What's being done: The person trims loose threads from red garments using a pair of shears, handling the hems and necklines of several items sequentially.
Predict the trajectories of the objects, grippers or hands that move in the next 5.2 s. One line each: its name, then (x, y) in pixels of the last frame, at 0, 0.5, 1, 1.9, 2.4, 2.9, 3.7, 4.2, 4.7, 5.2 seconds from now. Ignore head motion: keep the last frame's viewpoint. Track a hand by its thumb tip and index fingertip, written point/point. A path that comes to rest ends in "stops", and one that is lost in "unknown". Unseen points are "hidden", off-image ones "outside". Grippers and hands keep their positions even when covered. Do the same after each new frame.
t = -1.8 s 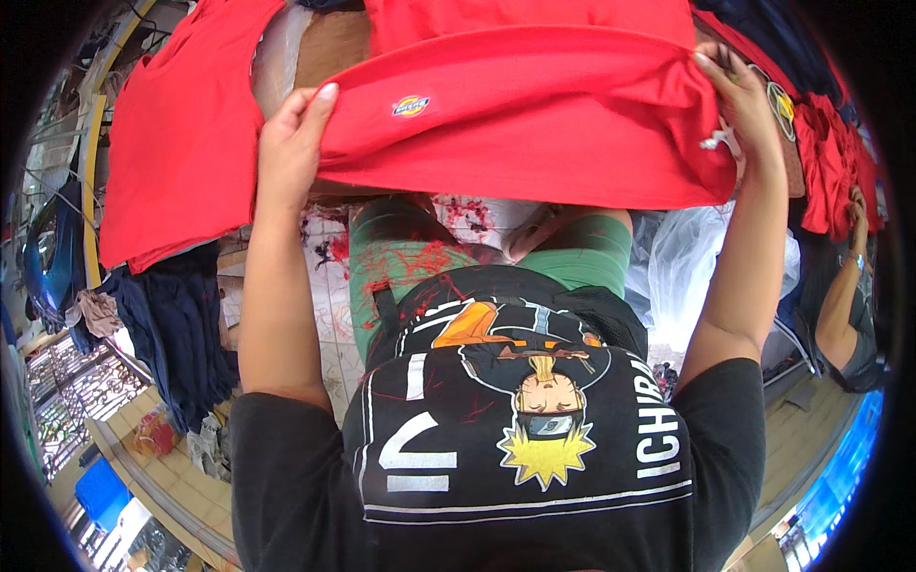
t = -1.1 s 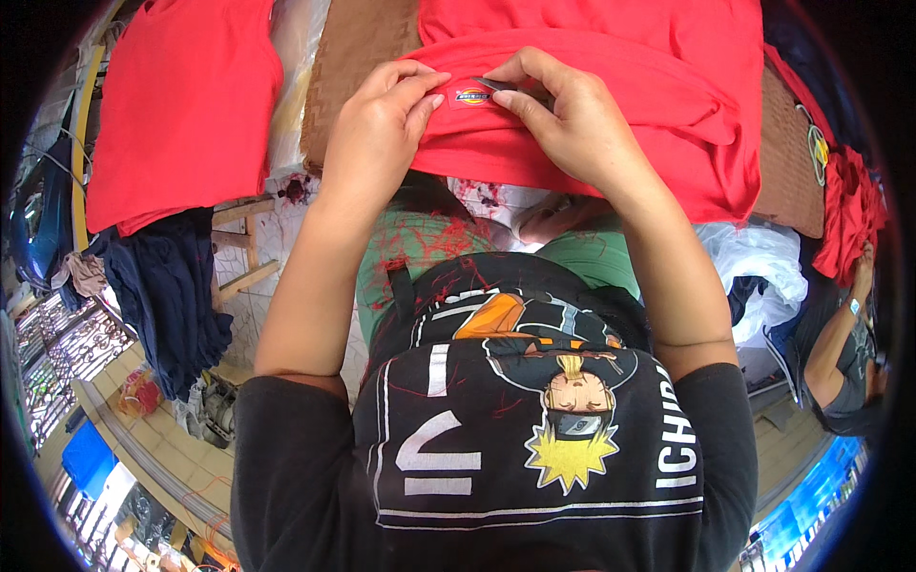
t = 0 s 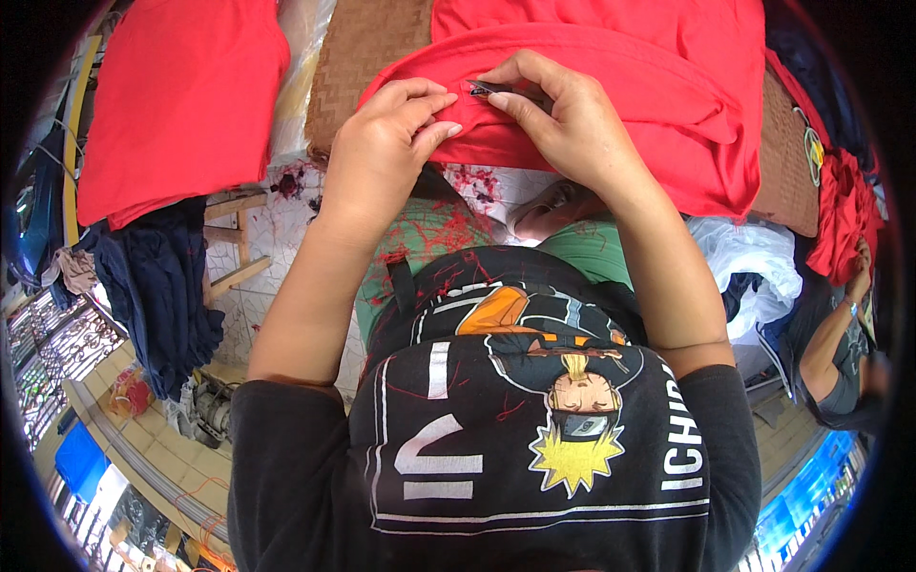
red T-shirt: (615, 74) (619, 74) (627, 131) (616, 50) (608, 71) (612, 100) (587, 52) (570, 42) (596, 62) (575, 50)
green-handled thread snips: (501, 90) (502, 99) (700, 284) (864, 197) (678, 143) (679, 143) (660, 151) (657, 152) stops
left hand: (453, 127)/(447, 100) (431, 99)/(436, 98) (237, 269)/(230, 262) outside (617, 175)/(646, 141) (590, 127)/(610, 93) (619, 128)/(616, 114) (640, 128)/(627, 118) (615, 142)/(619, 119) (608, 112)/(596, 104)
right hand: (497, 96)/(491, 83) (499, 106)/(489, 89) (665, 342)/(620, 306) (848, 191)/(838, 169) (667, 138)/(666, 125) (662, 136)/(665, 124) (650, 153)/(647, 137) (649, 157)/(648, 139) stops

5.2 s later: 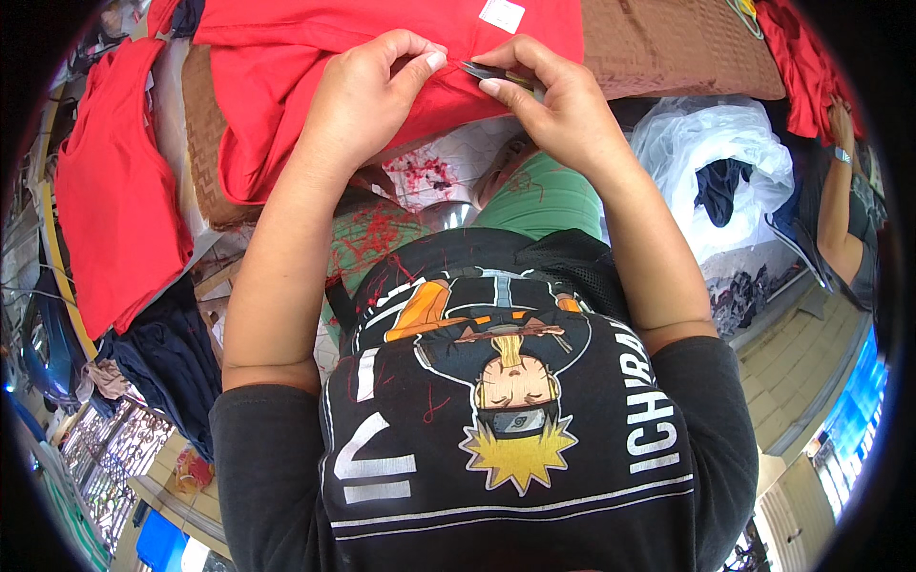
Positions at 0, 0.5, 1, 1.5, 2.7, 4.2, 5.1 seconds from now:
red T-shirt: (351, 31) (378, 27) (371, 31) (373, 45) (373, 45) (367, 16) (360, 20)
green-handled thread snips: (499, 74) (532, 48) (510, 74) (505, 72) (506, 65) (521, 44) (517, 62)
left hand: (434, 61)/(428, 59) (383, 82)/(371, 86) (421, 91)/(409, 78) (405, 136)/(401, 122) (441, 147)/(438, 145) (472, 65)/(468, 38) (460, 35)/(450, 34)
right hand: (487, 84)/(487, 66) (518, 61)/(516, 35) (496, 85)/(498, 58) (496, 80)/(492, 53) (494, 79)/(497, 48) (514, 50)/(518, 32) (507, 71)/(507, 50)

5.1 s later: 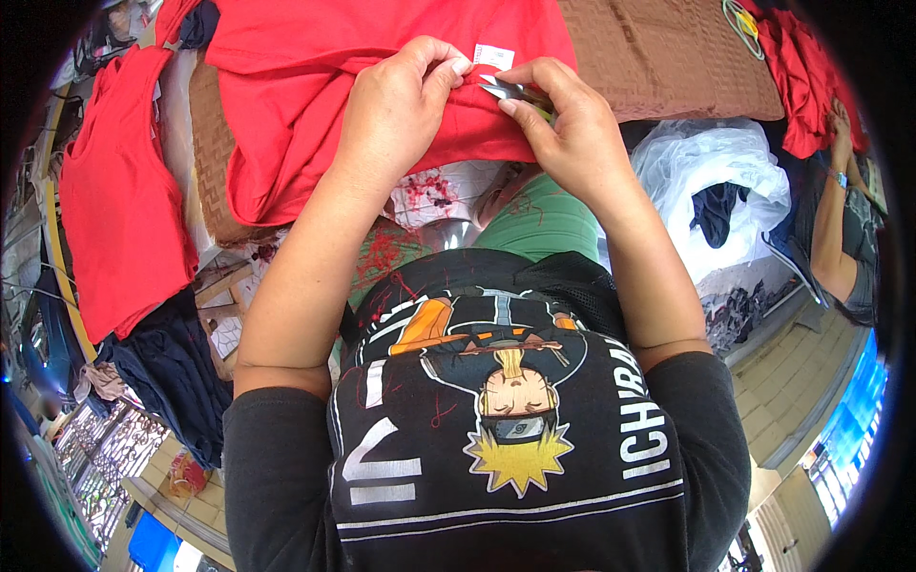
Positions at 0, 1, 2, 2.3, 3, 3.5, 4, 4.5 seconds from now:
red T-shirt: (365, 46) (376, 97) outside outside (138, 44) hidden (359, 44) (351, 48)
green-handled thread snips: (518, 93) (559, 69) (643, 54) outside hidden hidden (684, 87) (615, 101)
left hand: (464, 64)/(453, 62) (449, 198)/(449, 199) (388, 160)/(393, 132) (309, 229)/(307, 205) unknown
right hand: (508, 102)/(509, 81) (543, 83)/(550, 51) (615, 28)/(611, 25) outside unknown

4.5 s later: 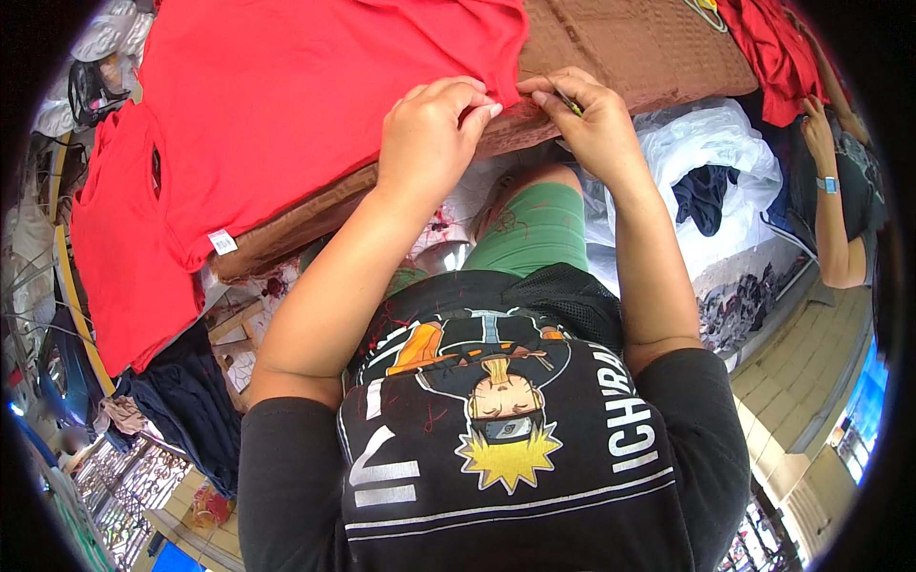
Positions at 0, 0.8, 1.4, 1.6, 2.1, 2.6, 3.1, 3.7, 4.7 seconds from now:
green-handled thread snips: (567, 100) (618, 202) (560, 120) (569, 148) (575, 126) (530, 136) (495, 138) (519, 99) (595, 77)
left hand: (494, 115)/(479, 103) (478, 260)/(480, 243) (477, 156)/(471, 145) (485, 234)/(474, 226) (471, 144)/(447, 131) (469, 159)/(464, 148) (469, 161)/(469, 147) (471, 109)/(477, 104) (397, 176)/(421, 162)
right hand: (537, 96)/(527, 80) (603, 219)/(603, 200) (527, 122)/(539, 111) (547, 157)/(559, 148) (556, 132)/(570, 99) (527, 147)/(526, 124) (502, 148)/(499, 127) (505, 109)/(508, 85) (567, 87)/(570, 57)

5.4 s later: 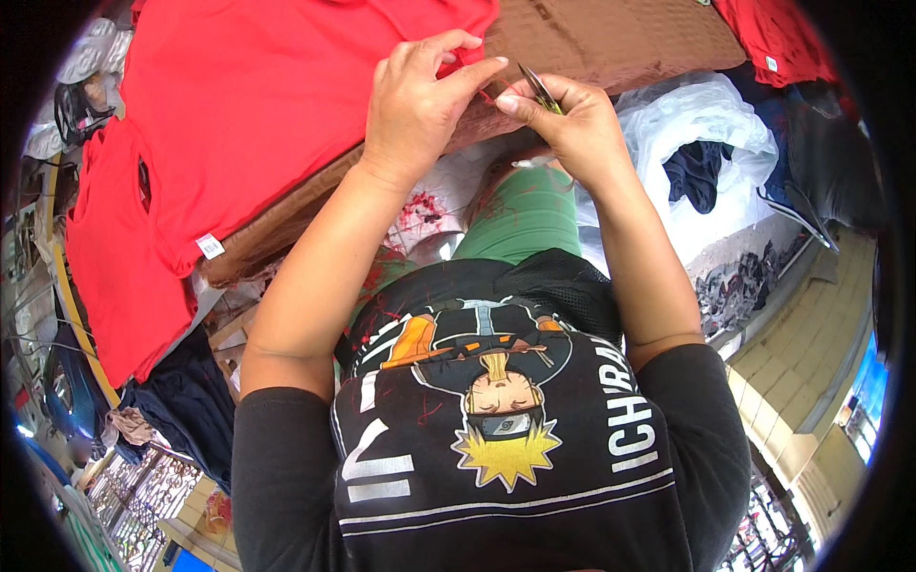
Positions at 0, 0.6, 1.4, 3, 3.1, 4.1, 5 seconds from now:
red T-shirt: (286, 86) (284, 90) (274, 99) (285, 87) (283, 85) (271, 91) (267, 97)
green-handled thread snips: (541, 90) (537, 152) (509, 53) (507, 55) (506, 53) (530, 60) (497, 91)
left hand: (463, 87)/(497, 57) (477, 67)/(472, 63) (469, 44)/(467, 49) (450, 86)/(445, 50) (446, 81)/(441, 45) (434, 70)/(443, 70) (454, 119)/(453, 107)
right hand: (499, 100)/(505, 100) (504, 190)/(495, 142) (514, 55)/(519, 39) (485, 67)/(479, 48) (481, 62)/(477, 47) (501, 70)/(514, 35) (497, 105)/(506, 73)

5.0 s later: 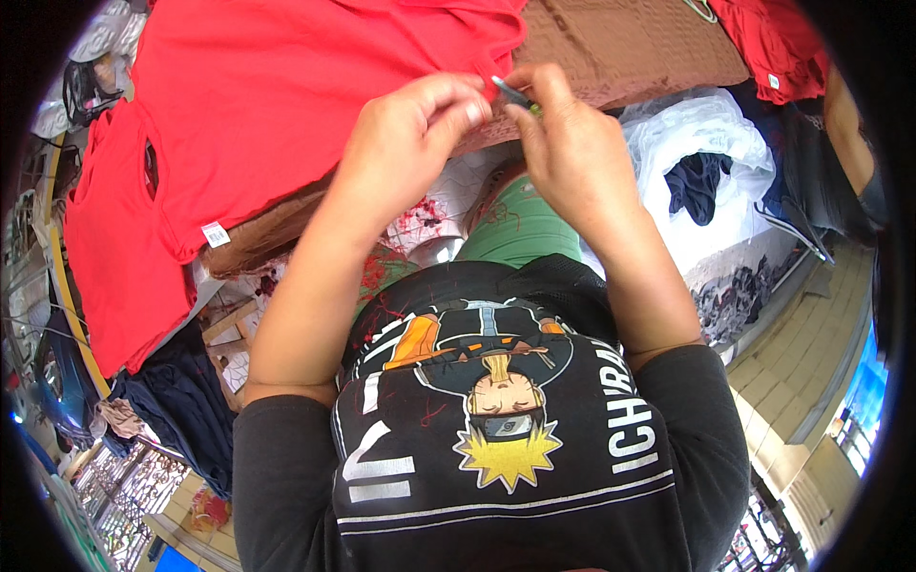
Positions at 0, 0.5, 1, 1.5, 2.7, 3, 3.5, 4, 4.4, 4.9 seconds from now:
red T-shirt: (293, 83) (298, 80) (288, 75) (275, 71) (262, 70) (261, 67) (260, 67) (260, 65) (275, 67) (275, 67)
green-handled thread snips: (517, 97) (522, 91) (513, 60) (519, 70) (516, 91) (481, 85) (462, 85) (482, 79) (512, 104) (573, 61)
left hand: (475, 121)/(473, 110) (466, 109)/(465, 76) (443, 88)/(448, 88) (431, 70)/(446, 63) (404, 91)/(424, 82) (398, 92)/(423, 82) (392, 98)/(415, 89) (406, 102)/(424, 101) (423, 127)/(425, 112) (409, 172)/(445, 110)
right hand: (515, 111)/(527, 81) (500, 100)/(491, 57) (475, 72)/(476, 85) (459, 83)/(464, 59) (495, 113)/(498, 69) (472, 106)/(471, 65) (462, 102)/(455, 70) (480, 96)/(478, 64) (500, 125)/(495, 84) (532, 84)/(545, 37)

